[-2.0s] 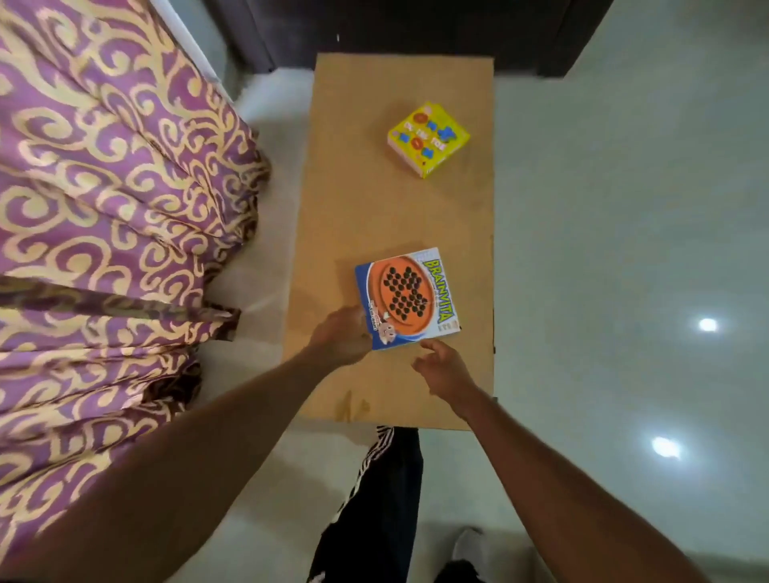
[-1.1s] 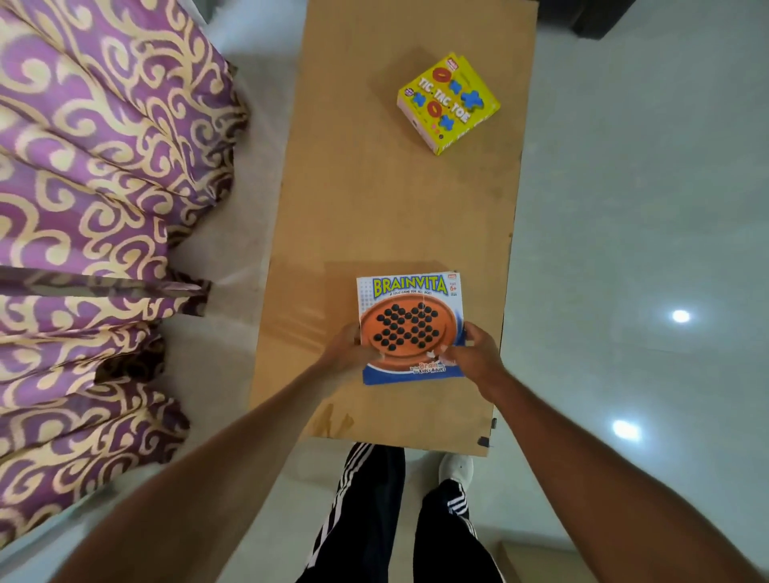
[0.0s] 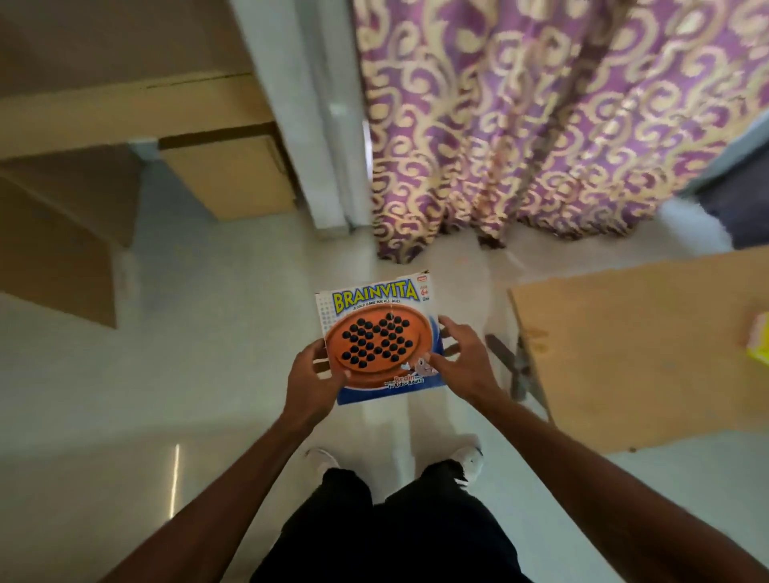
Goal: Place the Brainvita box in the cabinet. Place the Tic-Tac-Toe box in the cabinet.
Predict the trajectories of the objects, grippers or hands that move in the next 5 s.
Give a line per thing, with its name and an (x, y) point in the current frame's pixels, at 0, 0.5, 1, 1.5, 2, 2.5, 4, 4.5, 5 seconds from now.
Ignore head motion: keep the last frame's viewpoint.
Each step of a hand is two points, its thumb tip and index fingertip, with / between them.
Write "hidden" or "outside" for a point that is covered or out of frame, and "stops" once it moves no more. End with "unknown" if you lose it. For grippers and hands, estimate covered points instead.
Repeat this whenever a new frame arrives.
Brainvita game box: (380, 338) (34, 375) outside outside outside outside outside outside hidden
left hand: (348, 374)/(333, 346) (33, 422)/outside outside outside outside outside outside outside outside
right hand: (423, 355)/(440, 317) (109, 360)/(118, 320) outside outside outside outside outside outside outside

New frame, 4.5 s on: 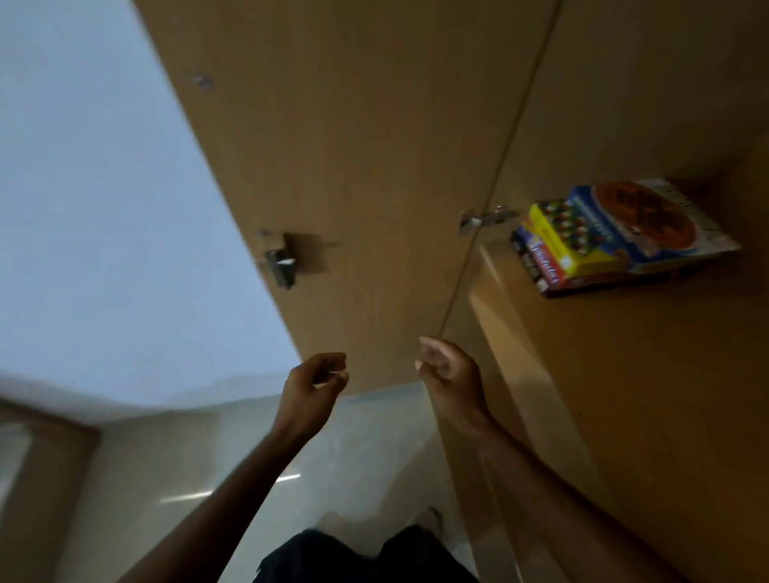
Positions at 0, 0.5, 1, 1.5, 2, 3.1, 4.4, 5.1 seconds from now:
left hand: (344, 375)/(347, 359) outside unknown
right hand: (418, 364)/(419, 342) outside outside unknown

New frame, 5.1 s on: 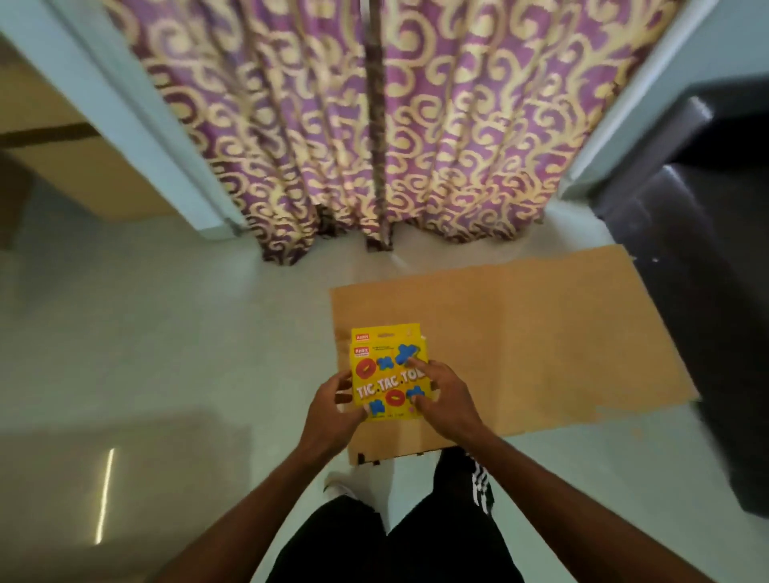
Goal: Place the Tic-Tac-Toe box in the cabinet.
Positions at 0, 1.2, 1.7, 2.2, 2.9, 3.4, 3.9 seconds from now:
yellow Tic-Tac-Toe box: (389, 371) outside outside outside outside outside outside
left hand: (376, 408)/(358, 376) outside outside outside outside outside outside
right hand: (414, 399)/(409, 358) outside outside outside outside outside outside

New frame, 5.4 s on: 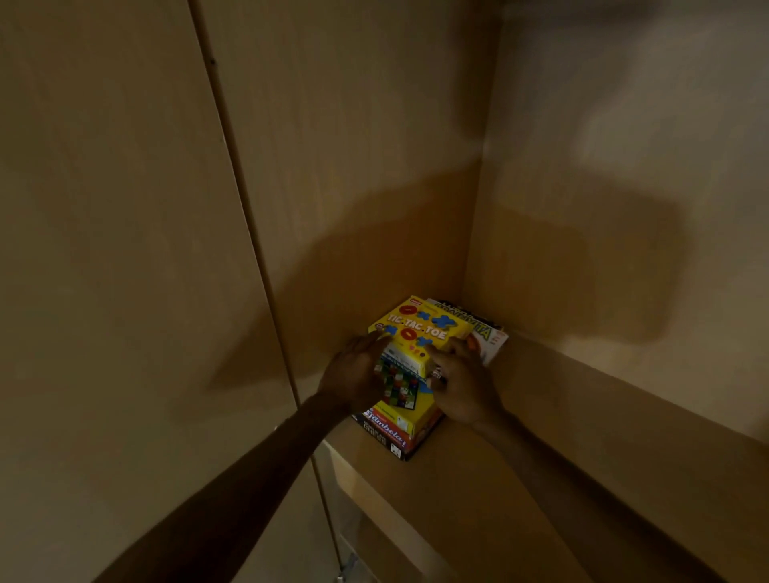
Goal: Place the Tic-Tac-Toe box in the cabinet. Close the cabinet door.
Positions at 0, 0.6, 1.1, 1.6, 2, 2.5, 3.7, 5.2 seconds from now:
left hand: (380, 380)/(386, 333) (354, 529)/(354, 496) outside unknown
right hand: (430, 377)/(428, 340) (431, 526)/(429, 494) outside unknown

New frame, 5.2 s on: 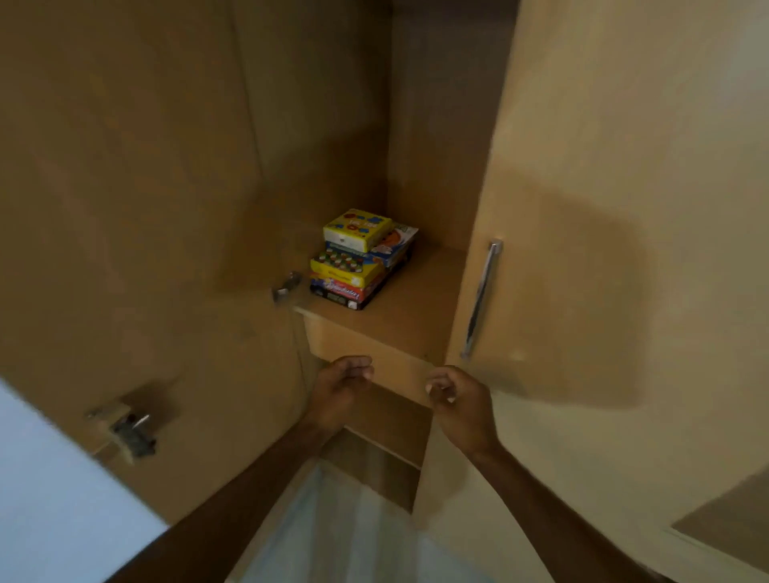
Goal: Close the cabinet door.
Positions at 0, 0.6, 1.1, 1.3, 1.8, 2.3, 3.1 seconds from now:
wooden cabinet door with handle and keyhole: (625, 276) (625, 276) (625, 276) (625, 276) (625, 276) (670, 261) (657, 245)
wooden cabinet door with handle and latch: (138, 252) (138, 252) (124, 246) (173, 270) (286, 244) (347, 200) (355, 205)
left hand: (367, 381)/(372, 368) (20, 432)/outside (9, 407)/(14, 382) (53, 395)/(66, 377) (259, 358)/(269, 354) (400, 304)/(402, 307) (432, 276)/(437, 276)
right hand: (430, 387)/(425, 377) (134, 414)/(129, 400) (124, 411)/(133, 390) (105, 431)/(150, 391) (275, 398)/(323, 369) (415, 332)/(481, 297) (452, 297)/(518, 255)

